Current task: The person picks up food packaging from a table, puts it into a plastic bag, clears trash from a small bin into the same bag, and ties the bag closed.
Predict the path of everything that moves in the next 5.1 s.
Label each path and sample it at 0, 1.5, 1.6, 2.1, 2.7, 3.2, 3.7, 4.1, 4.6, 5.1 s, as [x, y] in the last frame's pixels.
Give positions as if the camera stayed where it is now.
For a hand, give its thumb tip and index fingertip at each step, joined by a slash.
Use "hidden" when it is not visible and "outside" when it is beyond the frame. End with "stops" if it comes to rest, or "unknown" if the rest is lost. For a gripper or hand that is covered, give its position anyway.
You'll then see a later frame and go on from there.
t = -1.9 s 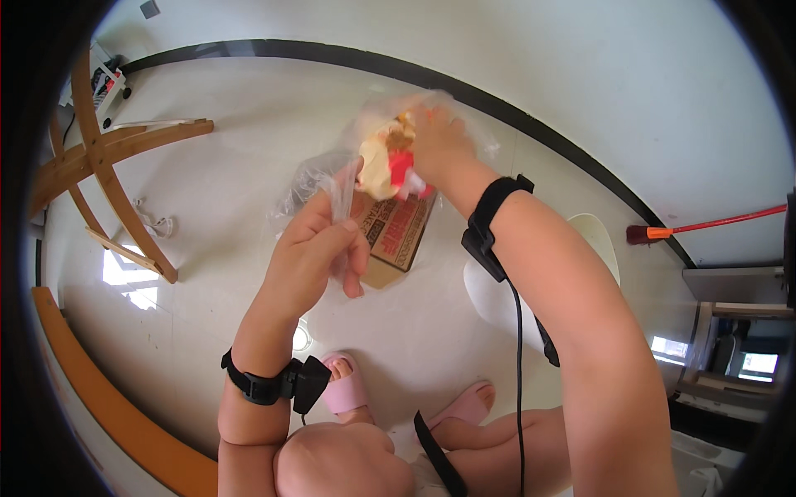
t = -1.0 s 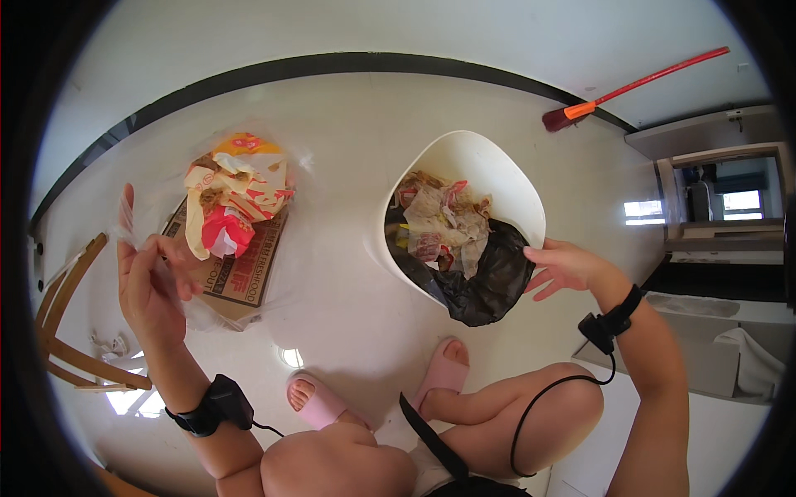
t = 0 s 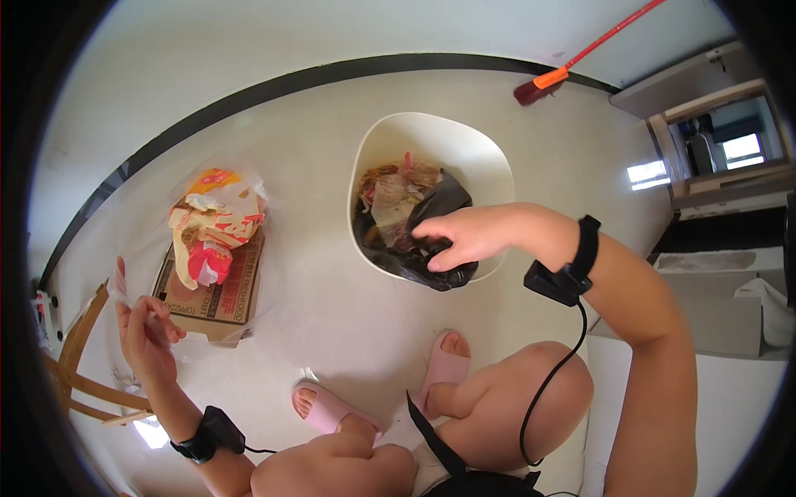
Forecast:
clear plastic bag with food packaging: [211, 248] [206, 248] [204, 250] [195, 259] [162, 300] [143, 303] [145, 277] [158, 242] [176, 233] [172, 239]
black bin liner with trash: [410, 226] [427, 222] [441, 211] [547, 161] [189, 251] [163, 308] [212, 299] [232, 263] [189, 271] [185, 258]
left hand: [139, 302]/[124, 267] [141, 292]/[127, 257] [143, 290]/[128, 254] [148, 289]/[134, 253] [151, 313]/[138, 268] [164, 316]/[158, 287] [173, 339]/[164, 308] [235, 344]/[181, 295] [199, 315]/[177, 287] [190, 315]/[179, 295]
right hand: [438, 265]/[420, 235] [482, 206]/[479, 196] [524, 194]/[522, 186] [730, 143]/[725, 134] unknown

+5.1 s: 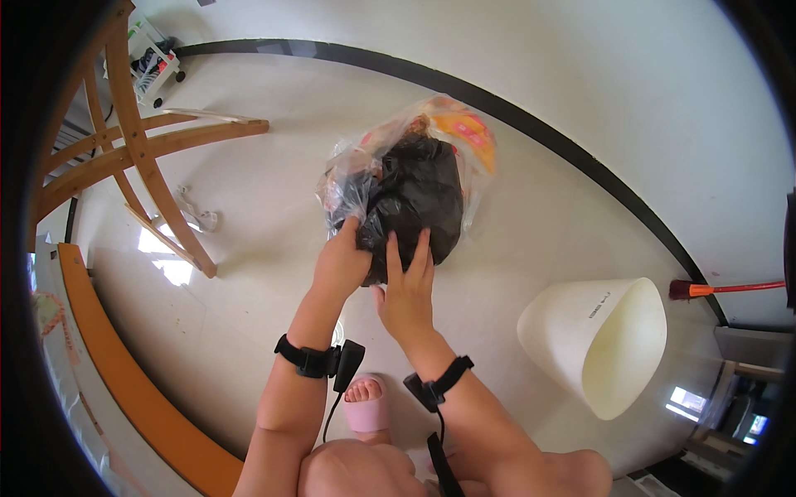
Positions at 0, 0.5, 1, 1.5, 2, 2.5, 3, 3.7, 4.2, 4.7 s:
clear plastic bag with food packaging: [400, 174] [322, 173] [333, 189] [286, 222] [374, 210] [578, 237] [568, 244] [506, 226] [452, 212] [450, 263]
black bin liner with trash: [404, 205] [335, 181] [340, 203] [277, 235] [336, 222] [553, 225] [550, 238] [488, 233] [454, 207] [461, 301]
small white trash bin: [597, 342] [597, 342] [597, 342] [597, 342] [597, 342] [597, 342] [612, 341] [538, 413] [534, 297] [647, 242]
left hand: [355, 250]/[356, 221] [374, 266]/[350, 201] [296, 315]/[293, 238] [197, 244]/[213, 193] [223, 210]/[250, 189] [521, 190]/[521, 166] [520, 212]/[519, 183] [424, 238]/[443, 235] [429, 220]/[467, 232] [482, 188]/[537, 216]
right hand: [382, 286]/[394, 234] [331, 240]/[331, 203] [325, 235]/[326, 216] [341, 218]/[331, 172] [539, 111]/[531, 113] [677, 284]/[683, 267] [615, 396]/[627, 375] [634, 409]/[642, 381] [640, 281]/[607, 268] [621, 298]/[596, 294]

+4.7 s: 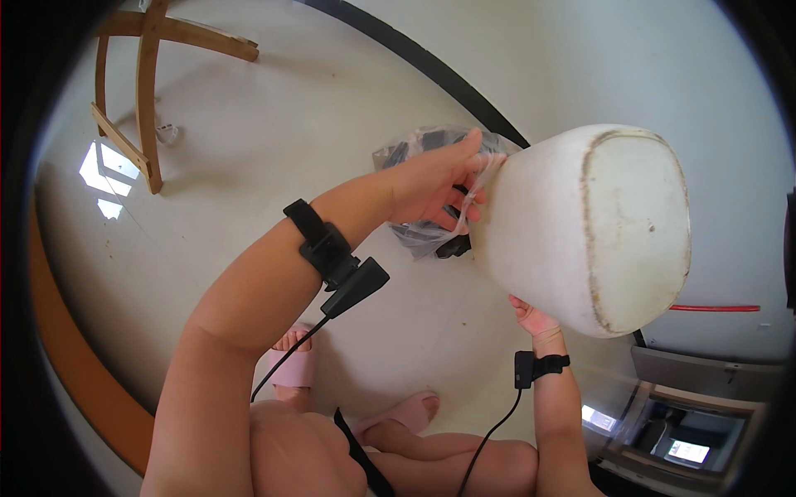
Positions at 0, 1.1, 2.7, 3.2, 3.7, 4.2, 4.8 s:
clear plastic bag with food packaging: [425, 193] [445, 213] [507, 203] [492, 186] [472, 214] [464, 206] [494, 227]
black bin liner with trash: [429, 230] [469, 204] [491, 193] [477, 171] [479, 217] [450, 202] [478, 225]
small white trash bin: [582, 230] [628, 211] [593, 235] stops
left hand: [475, 128]/[504, 170] [469, 110]/[495, 143] [434, 109]/[466, 140] [447, 56]/[458, 90] [522, 116]/[503, 133] [528, 211]/[495, 189] [473, 241]/[488, 235]
right hand: [552, 279]/[528, 274] [595, 290]/[575, 285] [541, 278]/[560, 258] [558, 224]/[551, 226] [554, 196]/[545, 200] [501, 225]/[493, 212] [485, 239]/[491, 239]

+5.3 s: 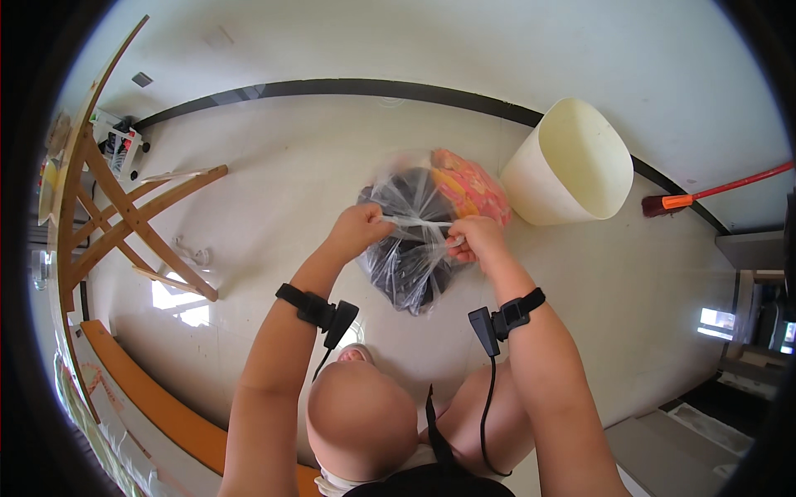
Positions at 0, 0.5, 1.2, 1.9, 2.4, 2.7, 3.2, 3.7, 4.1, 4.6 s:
clear plastic bag with food packaging: [425, 227] [405, 216] [403, 213] [392, 230] [396, 212] [391, 230] [394, 251] [410, 227] [418, 264] [450, 328]
black bin liner with trash: [408, 239] [399, 233] [395, 230] [395, 249] [402, 244] [387, 252] [381, 250] [394, 226] [407, 248] [408, 279]
left hand: [388, 224]/[372, 230] [349, 190]/[353, 192] [337, 189]/[341, 185] [355, 193]/[369, 199] [409, 221]/[411, 224] [403, 223]/[397, 227] [337, 206]/[332, 219] [385, 227]/[366, 231] [370, 225]/[353, 230] [293, 234]/[258, 262]
right hand: [454, 228]/[453, 234] [459, 206]/[460, 209] [449, 188]/[449, 200] [438, 175]/[427, 176] [409, 220]/[391, 202] [399, 226]/[396, 215] [405, 223]/[410, 229] [402, 232]/[420, 240] [394, 284]/[400, 285] [349, 444]/[359, 424]

